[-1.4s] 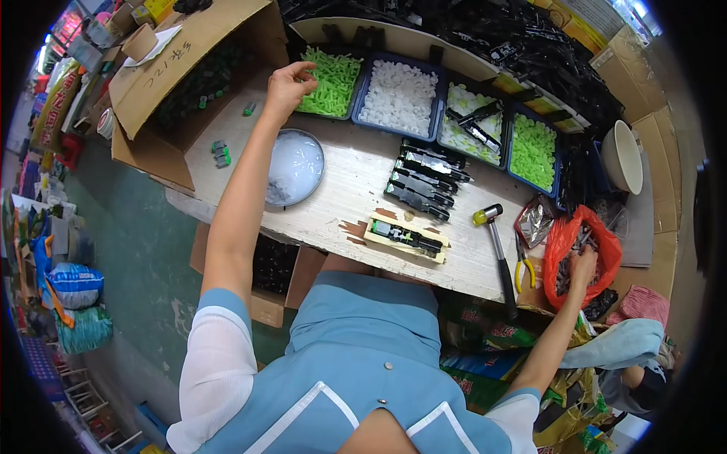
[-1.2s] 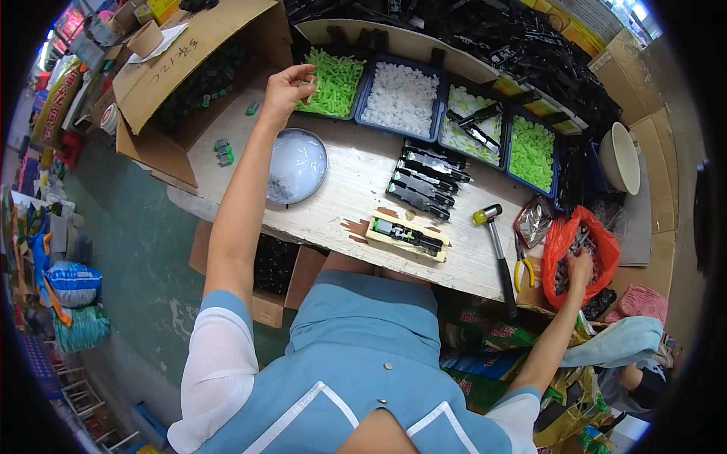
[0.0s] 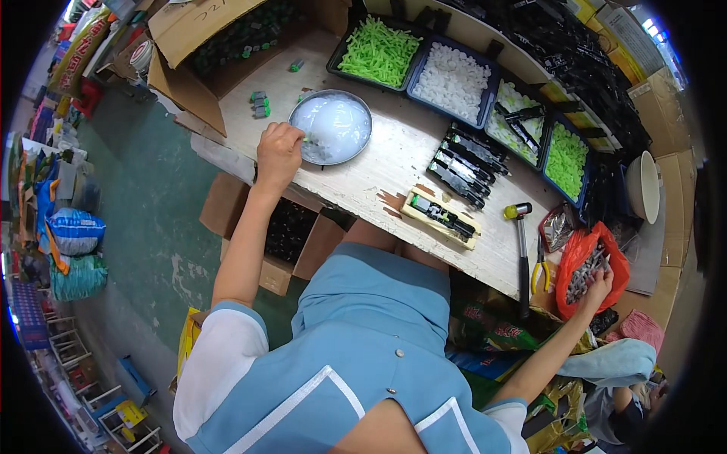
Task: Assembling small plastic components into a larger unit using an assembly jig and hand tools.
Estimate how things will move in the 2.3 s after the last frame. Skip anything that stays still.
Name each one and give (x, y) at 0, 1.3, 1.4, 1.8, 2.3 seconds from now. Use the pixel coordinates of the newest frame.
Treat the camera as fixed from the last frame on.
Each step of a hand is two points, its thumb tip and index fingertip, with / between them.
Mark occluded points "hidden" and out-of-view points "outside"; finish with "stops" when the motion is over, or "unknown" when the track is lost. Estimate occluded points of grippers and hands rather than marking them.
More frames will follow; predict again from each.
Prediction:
small green plastic pin: (309, 141) (423, 191) (426, 196) (432, 200) (430, 208)
small gray plastic sleeve: (605, 262) (448, 214) (446, 213) (443, 211) (439, 211)
left hand: (299, 140)/(301, 137) (415, 190)/(418, 181) (417, 196)/(421, 186) (423, 204)/(429, 195) (423, 212)/(429, 205)
right hand: (600, 268)/(602, 262) (448, 221)/(447, 198) (445, 221)/(451, 195) (444, 220)/(453, 196) (444, 224)/(449, 206)

